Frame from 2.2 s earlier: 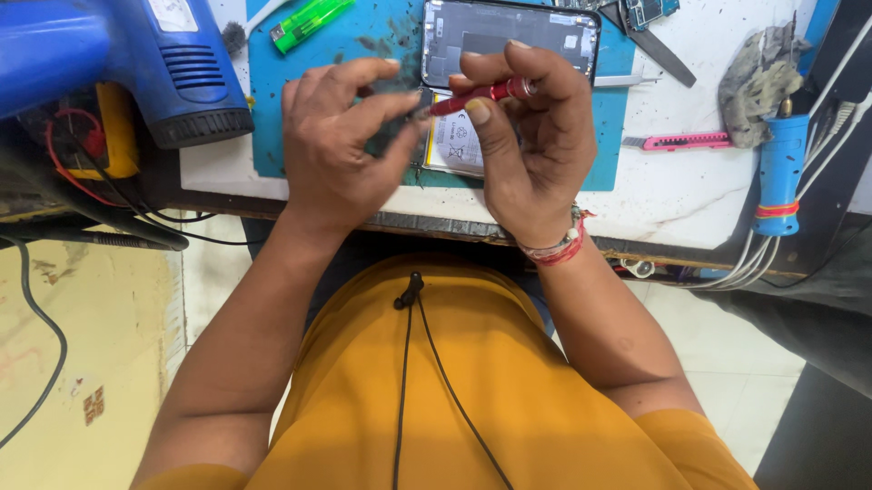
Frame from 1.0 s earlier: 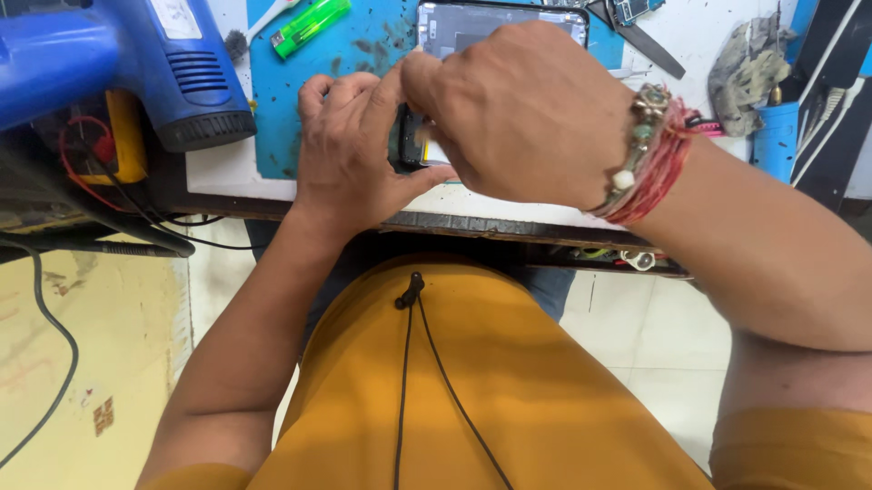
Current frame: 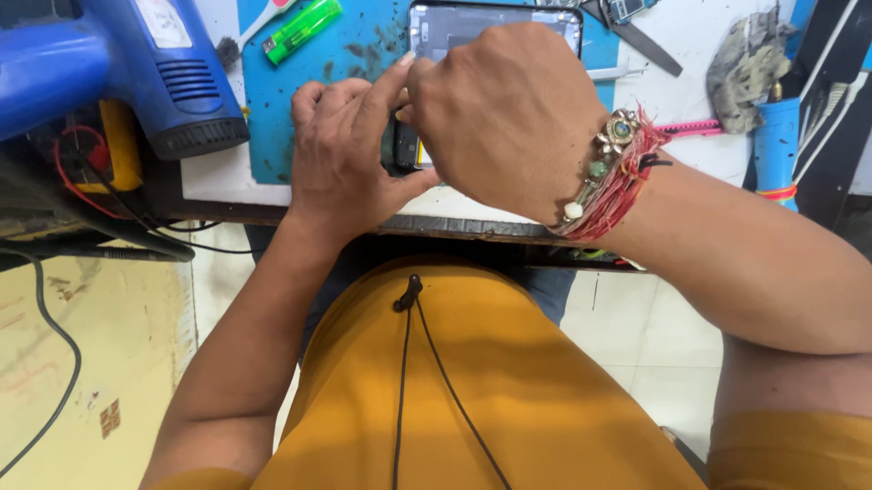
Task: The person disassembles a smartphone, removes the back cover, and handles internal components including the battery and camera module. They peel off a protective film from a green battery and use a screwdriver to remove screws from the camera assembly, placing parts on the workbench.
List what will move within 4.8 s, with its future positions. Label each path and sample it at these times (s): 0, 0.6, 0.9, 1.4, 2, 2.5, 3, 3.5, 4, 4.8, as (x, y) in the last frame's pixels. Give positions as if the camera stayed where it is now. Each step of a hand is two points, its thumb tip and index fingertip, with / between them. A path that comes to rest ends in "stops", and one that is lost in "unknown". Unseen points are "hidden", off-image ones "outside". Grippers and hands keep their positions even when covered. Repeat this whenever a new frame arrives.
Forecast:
red precision screwdriver: hidden (485, 6) (470, 19) (444, 40) (444, 54) (438, 59) (429, 84) (605, 73) (566, 82) (554, 87)
left hand: (445, 171)/(400, 66) (447, 166)/(390, 63) (398, 113)/(351, 50) (392, 105)/(365, 74) (380, 101)/(370, 90) (379, 101)/(371, 87) (385, 109)/(381, 93) (449, 183)/(422, 123) stops
right hand: (420, 128)/(430, 97) (456, 38)/(468, 29) outside (445, 44)/(461, 4) (447, 59)/(469, 17) (439, 68)/(461, 27) (424, 88)/(445, 24) (603, 76)/(649, 29) (568, 80)/(593, 40) (543, 93)/(567, 75)

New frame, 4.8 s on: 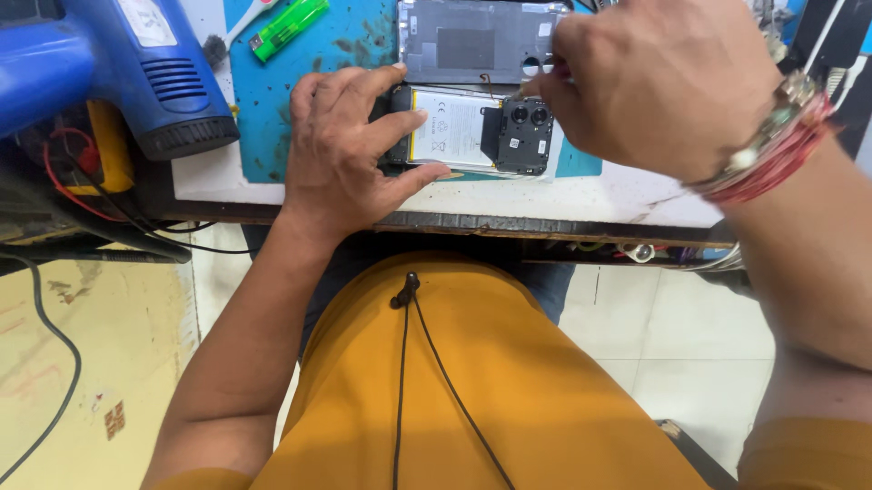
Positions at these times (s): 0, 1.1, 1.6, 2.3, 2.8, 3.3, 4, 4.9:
red precision screwdriver: (548, 79) (559, 21) (450, 48) (464, 74) (464, 79) (511, 81) (606, 121) (595, 126)
left hand: (443, 176)/(414, 122) (429, 145)/(384, 77) (407, 118)/(371, 72) (396, 118)/(386, 106) (393, 121)/(386, 107) (439, 160)/(402, 93) (446, 176)/(424, 128) (446, 177)/(423, 128)
right hand: (537, 85)/(561, 66) (517, 35)/(531, 33) (444, 58)/(471, 12) (471, 76)/(502, 20) (465, 87)/(498, 35) (521, 90)/(554, 33) (596, 117)/(628, 88) (599, 123)/(640, 132)

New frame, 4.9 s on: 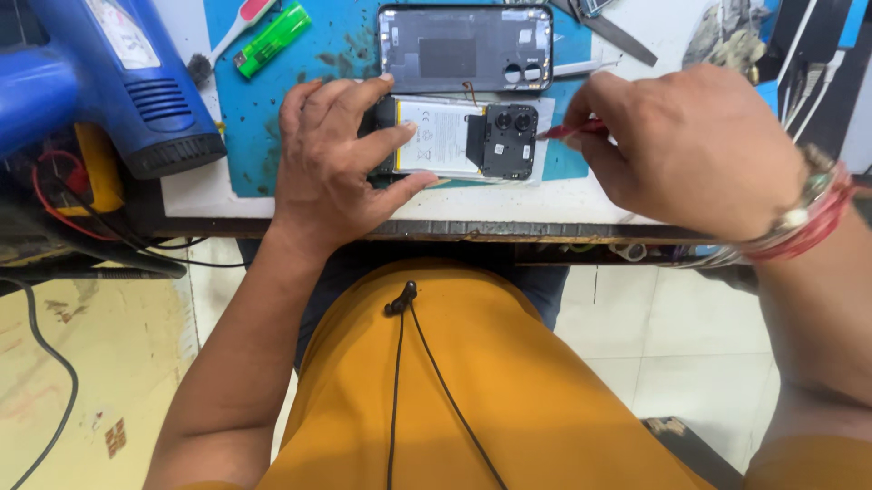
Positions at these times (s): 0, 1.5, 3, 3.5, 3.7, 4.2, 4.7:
red precision screwdriver: (575, 129) hidden (557, 142) (536, 149) (543, 153) (519, 160) (523, 155)
left hand: (433, 184)/(407, 136) (387, 107)/(355, 78) (450, 178)/(431, 131) stops
right hand: (578, 126)/(619, 133) outside (560, 148)/(595, 108) (533, 151)/(551, 119) (511, 155)/(536, 131) (520, 155)/(563, 151) (531, 152)/(576, 156)

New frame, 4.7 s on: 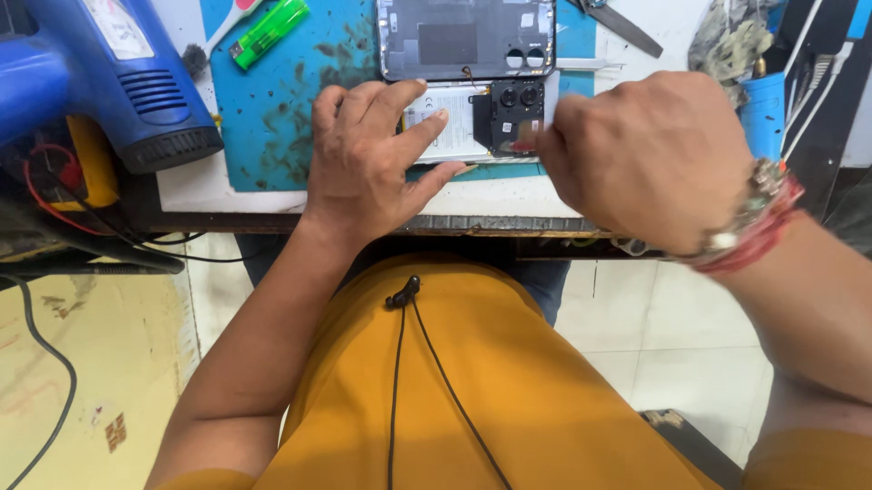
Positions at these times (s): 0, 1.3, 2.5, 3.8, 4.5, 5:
red precision screwdriver: (529, 143) hidden (452, 78) (468, 82) (480, 80) (470, 90)
left hand: (458, 166)/(440, 117) (366, 96)/(329, 71) (396, 105)/(386, 92) (408, 110)/(401, 93) (411, 115)/(406, 100) (415, 118)/(408, 104)

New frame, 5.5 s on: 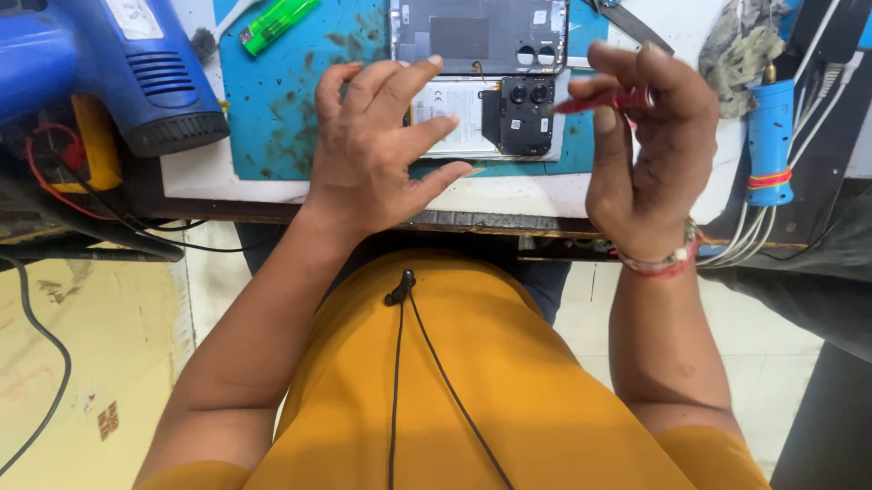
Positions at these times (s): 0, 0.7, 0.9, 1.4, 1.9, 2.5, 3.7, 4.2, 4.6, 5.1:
red precision screwdriver: (605, 101) (603, 124) (589, 130) (580, 131) (588, 129) hidden (483, 67) (476, 80) (605, 76) (563, 108)
left hand: (460, 170)/(447, 124) (456, 163)/(445, 129) (456, 162)/(444, 128) (458, 164)/(448, 126) (462, 162)/(446, 127) (344, 81)/(312, 56) (409, 102)/(400, 87) (429, 121)/(408, 85) (455, 167)/(437, 123) (457, 166)/(439, 125)
right hand: (602, 106)/(643, 59) (578, 117)/(605, 102) (587, 129)/(630, 125) (591, 129)/(625, 127) (580, 125)/(633, 130) outside (495, 78)/(520, 42) (497, 82)/(523, 25) (610, 75)/(643, 39) (560, 102)/(582, 75)

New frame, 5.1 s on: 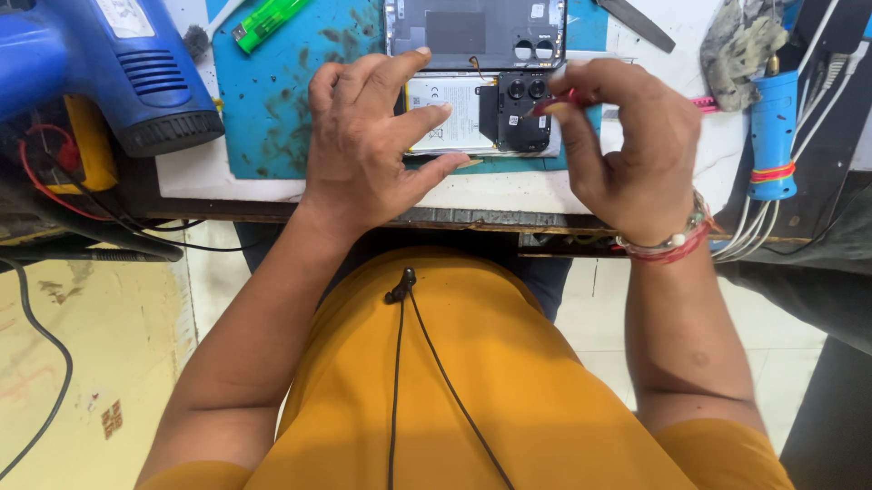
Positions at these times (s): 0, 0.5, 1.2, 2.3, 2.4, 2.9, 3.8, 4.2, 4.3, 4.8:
red precision screwdriver: (561, 102) (566, 108) (555, 109) (776, 127) (825, 125) outside outside outside outside outside
dark grey phone back cover: (476, 29) (476, 29) (476, 29) (481, 18) (487, 55) (477, 98) (464, 94) stops
left hand: (456, 164)/(437, 122) (451, 164)/(434, 121) (454, 163)/(438, 120) (419, 47)/outside (423, 73)/(427, 18) (431, 144)/(435, 132) (430, 142)/(433, 130) stops
right hand: (559, 96)/(581, 68) (553, 112)/(607, 101) (566, 111)/(606, 108) (783, 130)/(790, 115) (831, 132)/(856, 103) outside outside outside outside outside

